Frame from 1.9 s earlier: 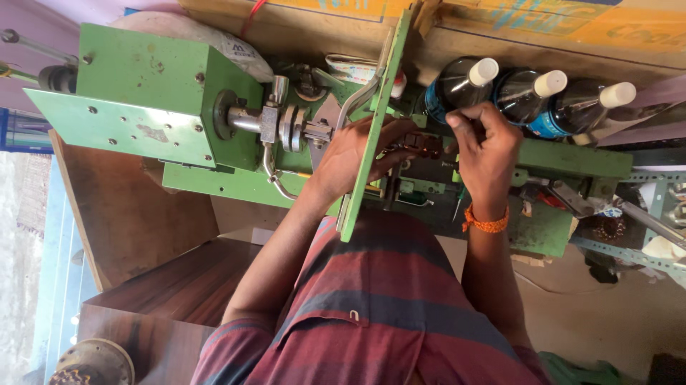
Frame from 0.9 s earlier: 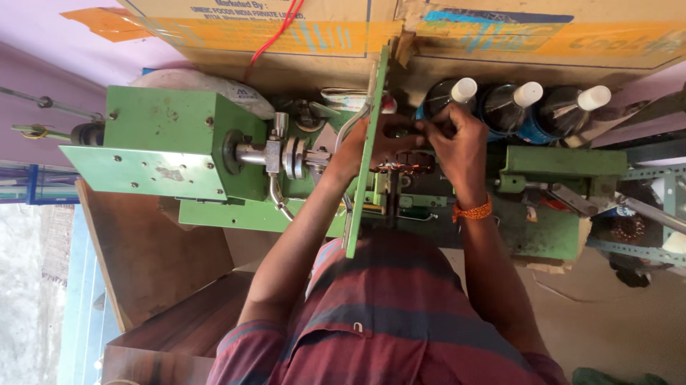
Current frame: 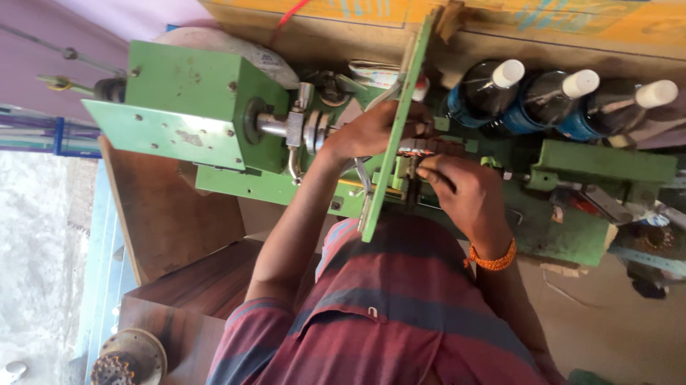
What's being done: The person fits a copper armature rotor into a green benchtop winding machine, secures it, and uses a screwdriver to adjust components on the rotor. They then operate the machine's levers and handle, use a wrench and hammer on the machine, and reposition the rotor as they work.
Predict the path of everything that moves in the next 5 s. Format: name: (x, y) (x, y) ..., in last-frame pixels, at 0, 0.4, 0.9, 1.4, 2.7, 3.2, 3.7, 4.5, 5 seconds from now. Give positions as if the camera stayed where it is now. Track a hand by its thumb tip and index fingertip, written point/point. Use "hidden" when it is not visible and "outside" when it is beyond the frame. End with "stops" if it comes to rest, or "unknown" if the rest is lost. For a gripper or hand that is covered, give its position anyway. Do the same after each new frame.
left hand: (425, 134)/(430, 126) (435, 165)/(439, 128) (433, 164)/(438, 134) (432, 162)/(436, 130) (436, 162)/(442, 136) (422, 159)/(437, 128) (425, 164)/(436, 118) (425, 129)/(430, 93) (431, 132)/(436, 126)
right hand: (421, 171)/(425, 163) (427, 186)/(429, 178) (469, 199)/(456, 196) (449, 199)/(439, 180) (463, 121)/(472, 106) (447, 109)/(447, 99) (439, 113)/(439, 103) (434, 101)/(449, 92) (442, 109)/(456, 102)

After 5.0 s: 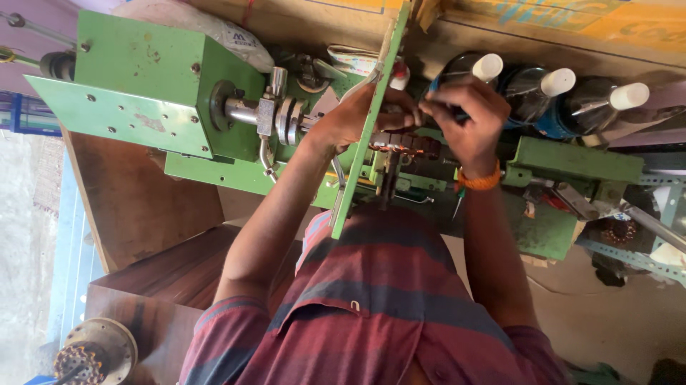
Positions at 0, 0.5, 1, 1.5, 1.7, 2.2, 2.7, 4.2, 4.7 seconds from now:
copper-wound armature rotor: (405, 144) (391, 142) (402, 145) (409, 148) (407, 148) (406, 145) (413, 141) outside outside
left hand: (409, 125)/(415, 119) (401, 138)/(407, 133) (406, 143)/(413, 128) (411, 164)/(424, 133) (410, 164)/(425, 132) (410, 162)/(422, 132) (374, 142)/(381, 114) (416, 7)/outside outside
right hand: (422, 101)/(436, 94) (403, 158)/(409, 148) (390, 177)/(392, 170) (409, 189)/(420, 183) (434, 185)/(439, 182) (460, 161)/(461, 159) (423, 157)/(442, 132) outside outside

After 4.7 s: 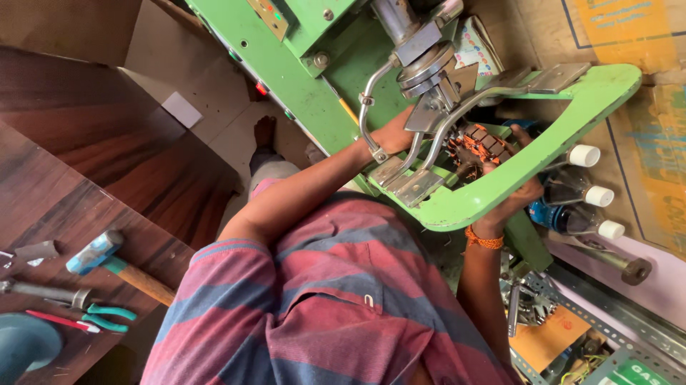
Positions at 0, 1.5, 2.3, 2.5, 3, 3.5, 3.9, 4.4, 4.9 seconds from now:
copper-wound armature rotor: (479, 148) (359, 184) stops
chrome lever handle: hidden (415, 304) (407, 293) (406, 294) (404, 293) (402, 297) (404, 297) stops
curved steel winding flyer arm: (381, 73) (287, 131) (294, 131) (301, 130) (299, 130) (310, 122) (306, 123) (300, 125) (291, 129)
left hand: (455, 124)/(462, 113) (285, 121)/(313, 114) (296, 207)/(309, 184) (292, 202)/(309, 193) (300, 193)/(311, 179) (315, 162)/(332, 160) (359, 130)/(357, 117) (272, 160)/(275, 159) (301, 214)/(306, 193)
right hand: (485, 162)/(499, 147) (427, 311)/(413, 304) (415, 310)/(405, 301) (416, 315)/(400, 302) (418, 315)/(397, 300) (416, 316)/(396, 298) (417, 317)/(402, 302) (414, 318)/(398, 305) (413, 312)/(401, 301)

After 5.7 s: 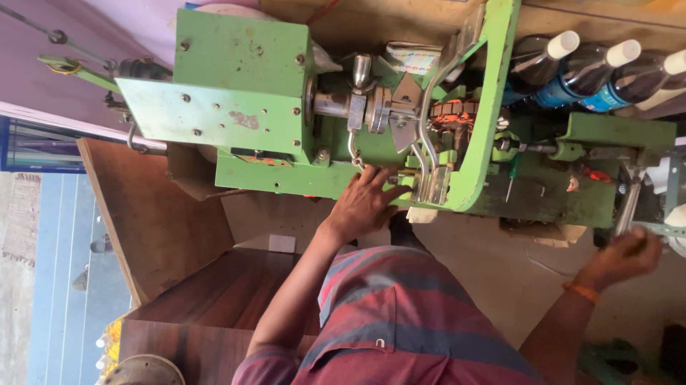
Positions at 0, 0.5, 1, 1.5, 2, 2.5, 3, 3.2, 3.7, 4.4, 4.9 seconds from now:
steel ring wrench: hidden hidden hidden (471, 187) (471, 187) (471, 187) (471, 187) (469, 186) (480, 195) (487, 203) (483, 194)
chrome lever handle: (628, 206) (642, 232) stops
curved steel winding flyer arm: (353, 136) (358, 118) (354, 117) (346, 109) (342, 129) (334, 135) (315, 135) (318, 135) (341, 133) stops
left hand: (396, 213)/(409, 189) (403, 171)/(413, 153) (368, 158)/(371, 135) (344, 140)/(343, 134) (377, 195)/(384, 171) (369, 210)/(380, 187) (355, 204)/(359, 188) (368, 202)/(365, 180) (397, 195)/(398, 167) (390, 202)/(395, 172) (392, 201)/(396, 170)
right hand: (649, 220)/(635, 221) (467, 130)/(461, 108) (434, 118)/(433, 98) (433, 100)/(436, 94) (504, 118)/(493, 122) (518, 178)/(511, 181) (499, 184)/(499, 186) (463, 195)/(466, 186) (459, 189)/(465, 176) (471, 189)/(471, 178) (472, 193)/(466, 185)

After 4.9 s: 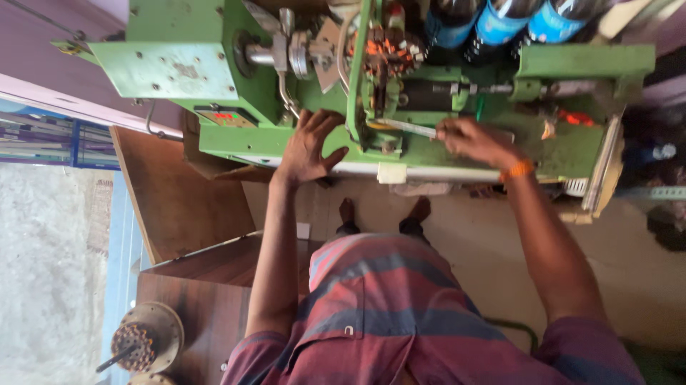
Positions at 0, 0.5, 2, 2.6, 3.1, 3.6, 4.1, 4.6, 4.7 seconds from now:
steel ring wrench: (416, 129) (487, 22) (390, 22) (450, 36) (475, 107) (540, 85) (465, 47) (402, 8) (395, 12)
curved steel winding flyer arm: (282, 83) (289, 87) (304, 87) (290, 83) stops
left hand: (344, 151)/(344, 120) (347, 143)/(349, 115) (352, 125)/(356, 98) outside outside (356, 0)/outside (364, 32)/outside outside outside
right hand: (424, 140)/(425, 136) (508, 79)/(510, 72) (424, 66)/(427, 57) (465, 108)/(460, 98) (477, 162)/(472, 154) (525, 156)/(518, 148) (482, 122)/(483, 118) (405, 92)/(415, 59) (397, 88)/(409, 57)

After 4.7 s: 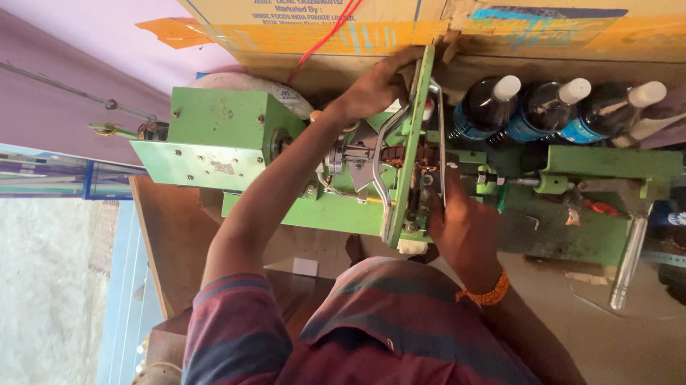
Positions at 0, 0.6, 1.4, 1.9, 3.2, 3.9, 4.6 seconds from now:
steel ring wrench: (442, 148) (475, 197) (503, 239) (475, 226) (444, 214) (479, 221) (515, 245)
curved steel winding flyer arm: (320, 174) (320, 174) (320, 174) (321, 169) (301, 177) (313, 178) (333, 176)
right hand: (431, 191)/(444, 163) (494, 123)/(493, 124) (550, 258)/(544, 261) (510, 230)/(501, 225) (484, 227)/(475, 214) (507, 243)/(502, 230) (520, 249)/(521, 234)

